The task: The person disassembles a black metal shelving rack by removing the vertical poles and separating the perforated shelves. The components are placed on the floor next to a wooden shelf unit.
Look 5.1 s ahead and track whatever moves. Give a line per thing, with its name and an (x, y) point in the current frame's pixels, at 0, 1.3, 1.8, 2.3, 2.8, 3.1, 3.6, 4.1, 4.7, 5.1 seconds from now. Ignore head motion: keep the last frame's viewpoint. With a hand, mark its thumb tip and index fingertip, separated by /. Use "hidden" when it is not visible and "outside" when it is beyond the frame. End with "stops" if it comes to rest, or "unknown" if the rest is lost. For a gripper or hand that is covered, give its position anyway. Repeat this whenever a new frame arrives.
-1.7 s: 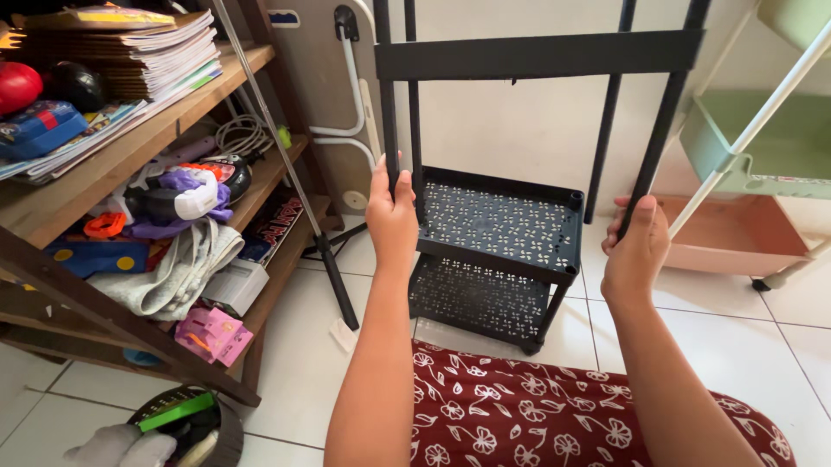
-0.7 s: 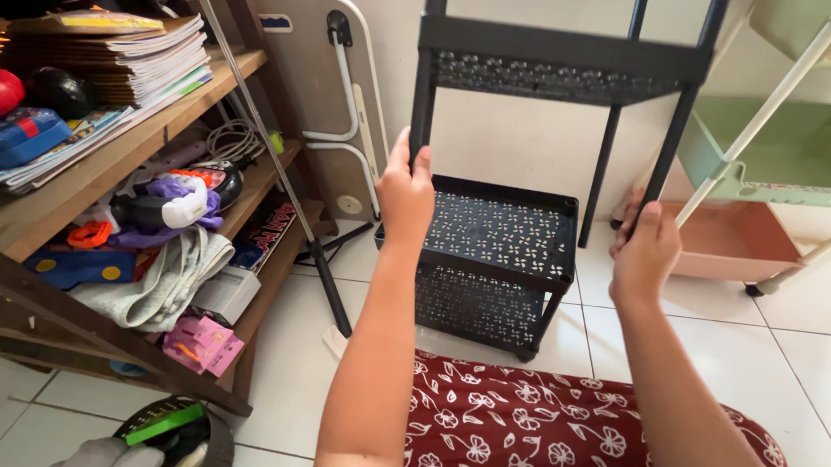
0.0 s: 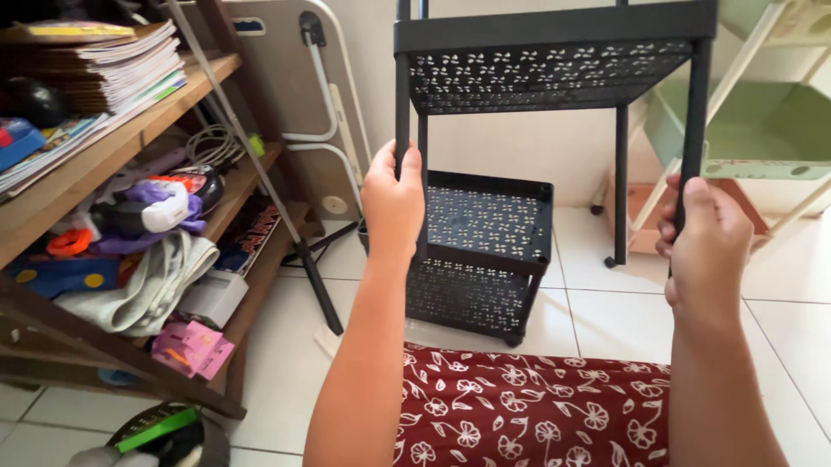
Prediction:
black two-tier rack section with pole legs: (548, 62) outside outside outside (807, 168) (799, 183) (710, 203) stops
black wheeled base shelf with poles: (470, 296) (470, 296) (470, 296) (470, 296) (470, 296) (470, 296) (470, 296) (470, 296) (483, 305) (489, 303)
left hand: (412, 148)/(408, 140) (714, 276)/(708, 246) (743, 247)/(740, 217) (678, 278)/(687, 244) (641, 289)/(634, 275) (641, 296)/(634, 288) (680, 288)/(678, 273) (409, 244)/(383, 229) (403, 269)/(391, 246) (408, 268)/(414, 261)
right hand: (696, 182)/(669, 185) outside outside outside (830, 321)/outside (805, 323)/(823, 328) (752, 309)/(784, 317) (592, 253)/(607, 235) (574, 269)/(568, 264) (581, 266)/(579, 268)

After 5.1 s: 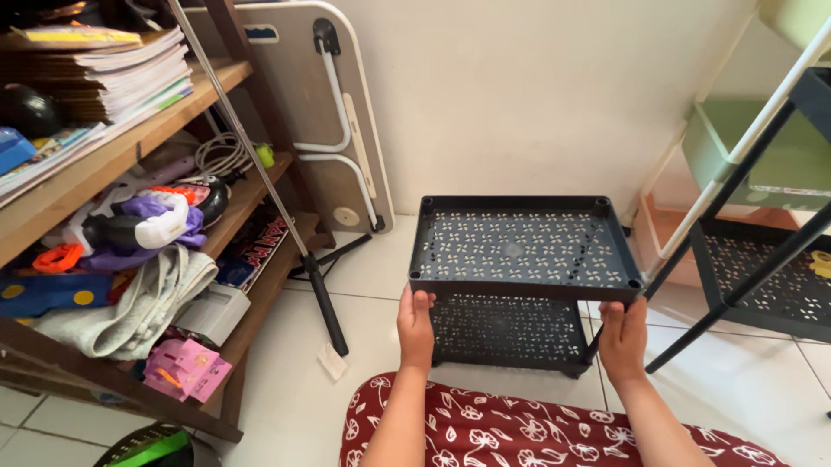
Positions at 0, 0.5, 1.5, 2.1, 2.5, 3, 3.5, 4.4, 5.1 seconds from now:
black perforated shelf tray: (517, 250) (518, 248) (523, 245) (522, 234) (491, 220) (479, 221) (519, 225) (517, 225) (526, 218)
black wheeled base shelf with poles: (506, 330) (508, 328) (512, 326) (508, 317) (466, 299) (496, 315) (505, 328) (503, 328) (510, 322)
left hand: (420, 291)/(427, 284) (423, 290)/(432, 293) (431, 290)/(437, 291) (425, 266)/(411, 260) (575, 307)/(541, 261) (502, 300)/(485, 266) (466, 294)/(457, 247) (480, 293)/(453, 255) (483, 273)/(459, 241)
right hand: (614, 301)/(611, 301) (613, 298)/(610, 298) (622, 295)/(612, 296) (618, 301)/(611, 300) (565, 315)/(567, 300) (572, 302)/(602, 276) (582, 300)/(577, 292) (578, 302)/(563, 297) (576, 295)/(571, 294)

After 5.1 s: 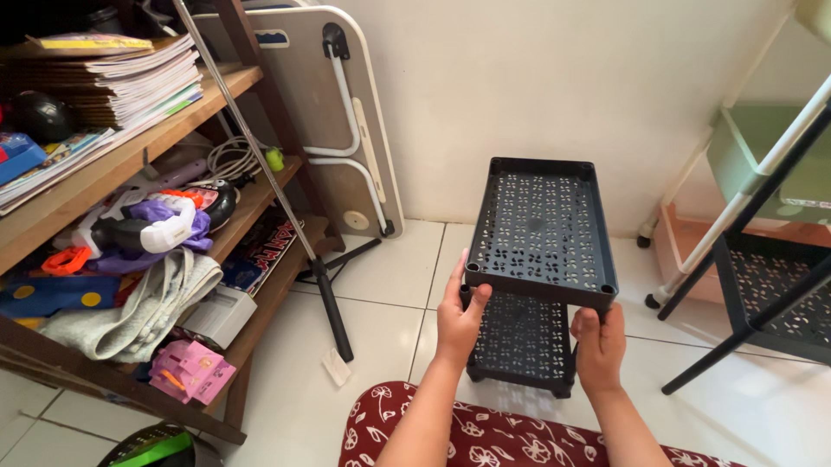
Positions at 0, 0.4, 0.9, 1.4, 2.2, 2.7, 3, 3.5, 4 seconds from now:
black perforated shelf tray: (539, 228) (544, 228) (558, 224) (561, 224) (523, 226) (506, 224) (487, 222) (513, 236) (513, 242)
black wheeled base shelf with poles: (522, 337) (527, 338) (541, 337) (542, 333) (507, 324) (506, 315) (493, 311) (500, 340) (502, 348)
black pole: hidden hidden hidden hidden (586, 245) (581, 247) (572, 251) (603, 324) (605, 341)
left hand: (489, 287)/(466, 252) (495, 283)/(471, 251) (512, 275)/(484, 240) (515, 266)/(488, 234) (515, 295)/(515, 302) (486, 310)/(485, 294) (445, 296)/(450, 291) (411, 280)/(421, 296) (418, 284)/(421, 278)
right hand: (590, 313)/(586, 311) (596, 304)/(595, 310) (613, 293)/(613, 302) (616, 287)/(614, 290) (537, 318)/(528, 309) (542, 317)/(538, 294) (572, 309)/(592, 285) (613, 282)/(640, 262) (616, 287)/(625, 280)

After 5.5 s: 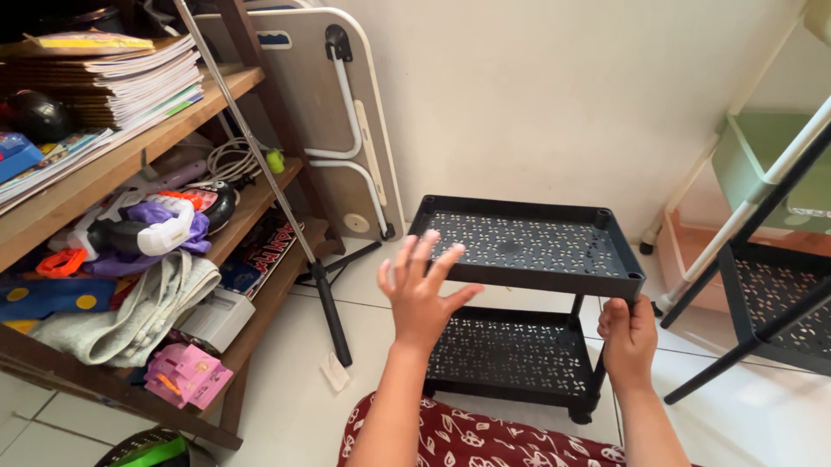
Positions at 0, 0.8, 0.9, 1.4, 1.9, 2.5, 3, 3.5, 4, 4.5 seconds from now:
black perforated shelf tray: (519, 246) (517, 243) (514, 240) (485, 243) (499, 245) (498, 244) (506, 248) (507, 245) (510, 245) (515, 242)
black wheeled base shelf with poles: (509, 354) (502, 340) (499, 335) (448, 323) (511, 358) (498, 359) (504, 364) (504, 359) stops
black pole: (602, 361) (591, 359) (584, 353) (514, 364) (495, 372) (451, 363) (454, 368) hidden hidden hidden
left hand: (474, 280)/(451, 249) (466, 277)/(448, 254) (457, 274)/(443, 250) (506, 293)/(442, 273) (486, 296)/(442, 267) (443, 280)/(436, 254) (447, 281)/(442, 255) (455, 295)/(447, 295) (458, 293)/(459, 292) (457, 293)/(457, 286)
right hand: (618, 300)/(615, 301) (619, 310)/(599, 323) (608, 315)/(587, 323) (522, 354)/(524, 342) (608, 312)/(622, 287) (573, 320)/(566, 312) (580, 325)/(566, 323) (572, 327)/(567, 325) (568, 324)/(567, 321) (568, 321)/(572, 315)

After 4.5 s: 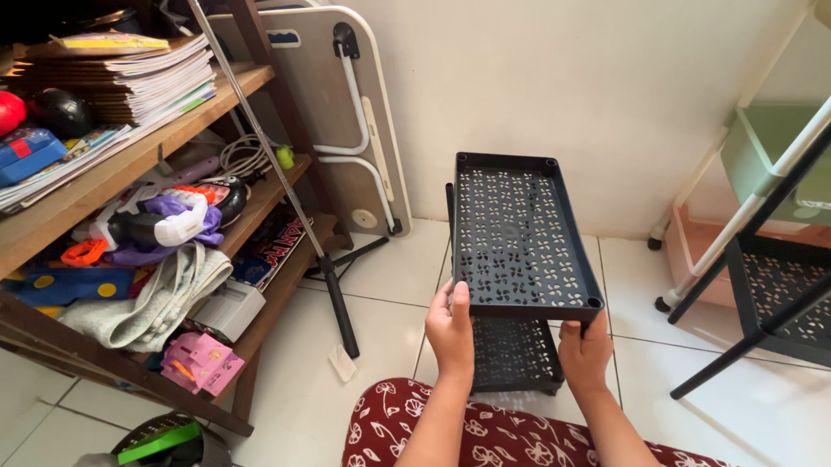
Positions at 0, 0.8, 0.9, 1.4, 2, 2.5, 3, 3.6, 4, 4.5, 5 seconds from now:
black perforated shelf tray: (518, 236) (524, 236) (527, 235) (536, 229) (546, 205) (438, 231) (432, 266) (439, 293) (431, 292) stops
black wheeled base shelf with poles: (513, 352) (513, 350) (515, 350) (522, 346) (532, 340) (543, 324) (540, 323) (536, 319) (530, 316) (529, 314) (527, 300)
black pole: hidden hidden hidden (473, 354) (487, 348) (516, 358) (516, 356) (508, 349) (497, 343) (493, 334) (481, 303)
left hand: (461, 285)/(461, 279) (463, 273)/(476, 291) (462, 271)/(477, 285) (465, 263)/(479, 277) (466, 253)/(478, 269) (378, 283)/(384, 291) (382, 306)/(390, 303) (393, 320)/(403, 335) (446, 304)/(454, 290) (497, 334)/(498, 312) (483, 313)/(482, 300)
right hand: (570, 313)/(574, 308) (573, 316)/(571, 315) (573, 317)/(572, 314) (580, 311)/(579, 306) (614, 306)/(607, 317) (649, 304)/(638, 320) (645, 305)/(637, 322) (632, 308)/(625, 325) (615, 310)/(612, 324) (604, 311)/(607, 317) (580, 310)/(583, 303)

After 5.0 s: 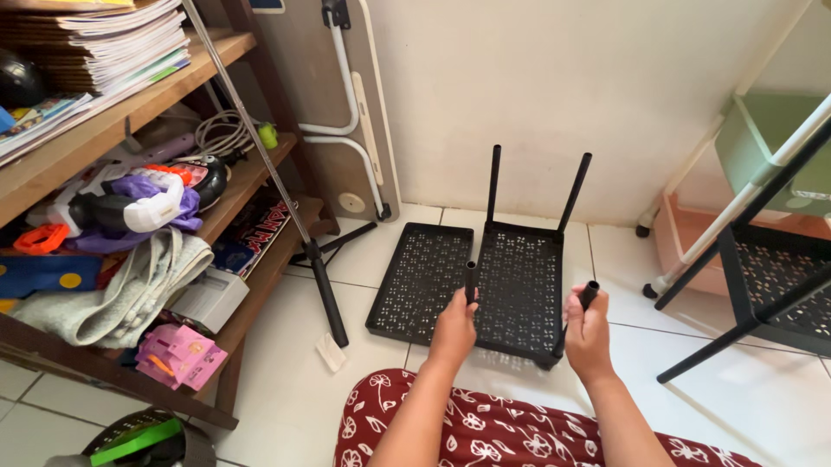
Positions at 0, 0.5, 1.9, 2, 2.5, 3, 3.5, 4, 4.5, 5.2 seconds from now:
black pole: (470, 293) (470, 289) (468, 289) (469, 289) (466, 291) (465, 286) (466, 282) (465, 288) (465, 285) (448, 239)
left hand: (472, 304)/(471, 290) (478, 299)/(470, 286) (474, 293)/(467, 281) (476, 292)/(468, 283) (488, 262)/(475, 291) (485, 259)/(477, 274) (482, 247)/(472, 254) (481, 262)/(473, 262) (474, 269)/(470, 250) (468, 220)/(453, 216)
right hand: (572, 301)/(575, 294) (566, 299)/(571, 297) (559, 302)/(561, 304) stops

